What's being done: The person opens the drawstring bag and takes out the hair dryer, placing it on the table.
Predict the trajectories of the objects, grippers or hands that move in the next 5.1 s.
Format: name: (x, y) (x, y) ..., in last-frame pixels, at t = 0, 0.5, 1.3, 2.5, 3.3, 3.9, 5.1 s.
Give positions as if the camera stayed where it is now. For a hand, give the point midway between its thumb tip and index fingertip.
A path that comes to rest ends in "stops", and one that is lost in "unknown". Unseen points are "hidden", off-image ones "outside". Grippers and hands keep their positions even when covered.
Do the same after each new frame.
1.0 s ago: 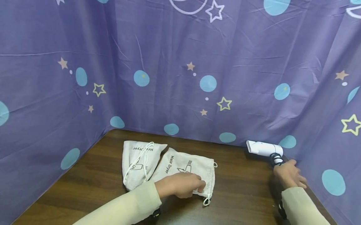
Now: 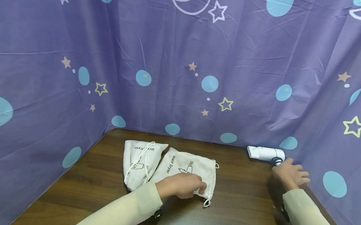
white drawstring hair dryer bag: (187, 171) (187, 171) (187, 171) (188, 171) (195, 173) (204, 175) (222, 177)
left hand: (191, 193) (191, 194) (191, 194) (192, 195) (190, 189) (178, 180) (193, 182)
right hand: (280, 166) (266, 160) (229, 153) (202, 165) (208, 167) (215, 168) (233, 171)

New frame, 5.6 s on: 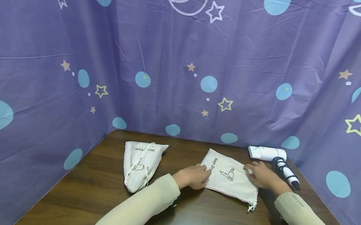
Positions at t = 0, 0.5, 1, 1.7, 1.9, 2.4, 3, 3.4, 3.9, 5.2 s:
white drawstring hair dryer bag: (231, 176) (236, 174) (238, 173) stops
white drawstring hair dryer bag: (141, 164) (141, 164) (141, 164) (141, 164) (141, 164) (141, 164) (140, 166) (141, 166) (143, 166) (155, 167)
left hand: (202, 181) (208, 175) (208, 171) (179, 158) (169, 156) (148, 153) (145, 152) (146, 153) (147, 152) (160, 153)
right hand: (242, 173) (248, 172) (250, 170) (252, 170) (253, 170) (253, 169) (253, 169) (253, 169) (254, 169) (237, 164)

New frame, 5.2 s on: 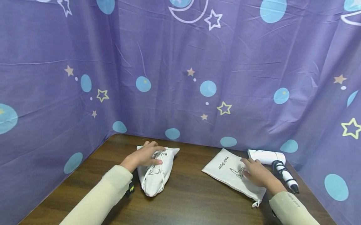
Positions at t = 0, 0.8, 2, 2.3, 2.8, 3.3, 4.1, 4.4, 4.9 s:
white drawstring hair dryer bag: (156, 169) (171, 171) (189, 172) (189, 172) (189, 172) (189, 171) (191, 160) (191, 157) (191, 153)
left hand: (160, 156) (175, 158) (194, 160) (194, 159) (188, 158) (188, 158) (184, 157) (184, 163) (188, 156)
right hand: (237, 167) (218, 168) (191, 176) (190, 180) (187, 187) (186, 186) (187, 168) (188, 161) (190, 153)

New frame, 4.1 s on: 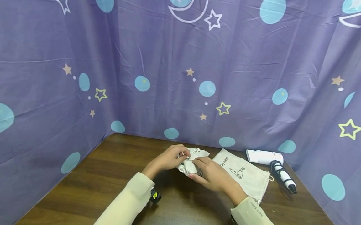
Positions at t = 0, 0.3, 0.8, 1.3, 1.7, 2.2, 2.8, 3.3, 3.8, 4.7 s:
white drawstring hair dryer bag: (191, 161) (192, 158) (192, 155) (194, 153) stops
left hand: (183, 157) (183, 163) (187, 156) (188, 153) (188, 151) (187, 152) (186, 150) (184, 149) (184, 149) (181, 148)
right hand: (186, 168) (187, 162) (189, 153) (192, 154) (193, 155) (195, 154) (194, 152) (197, 152) (196, 152) (199, 150)

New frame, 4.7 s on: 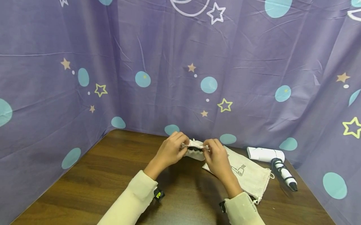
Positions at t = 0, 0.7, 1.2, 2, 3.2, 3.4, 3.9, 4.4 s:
left hand: (182, 145) (178, 149) (175, 146) (173, 144) (171, 145) (174, 144) (171, 146) (167, 151)
right hand: (200, 147) (203, 149) (204, 149) (204, 150) (207, 151) (206, 150) (209, 150) (212, 153)

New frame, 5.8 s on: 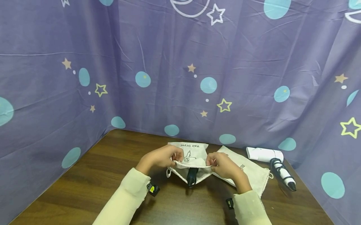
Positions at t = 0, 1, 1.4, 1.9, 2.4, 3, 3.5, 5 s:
black hair dryer: (192, 175) (191, 182) (191, 182) (191, 182) (189, 183) hidden hidden hidden
left hand: (171, 164) (173, 167) (173, 167) (173, 167) (173, 166) (172, 167) (171, 167) (173, 155)
right hand: (208, 167) (206, 175) (195, 175) (181, 183) (178, 184) (179, 177) (185, 181) (191, 182)

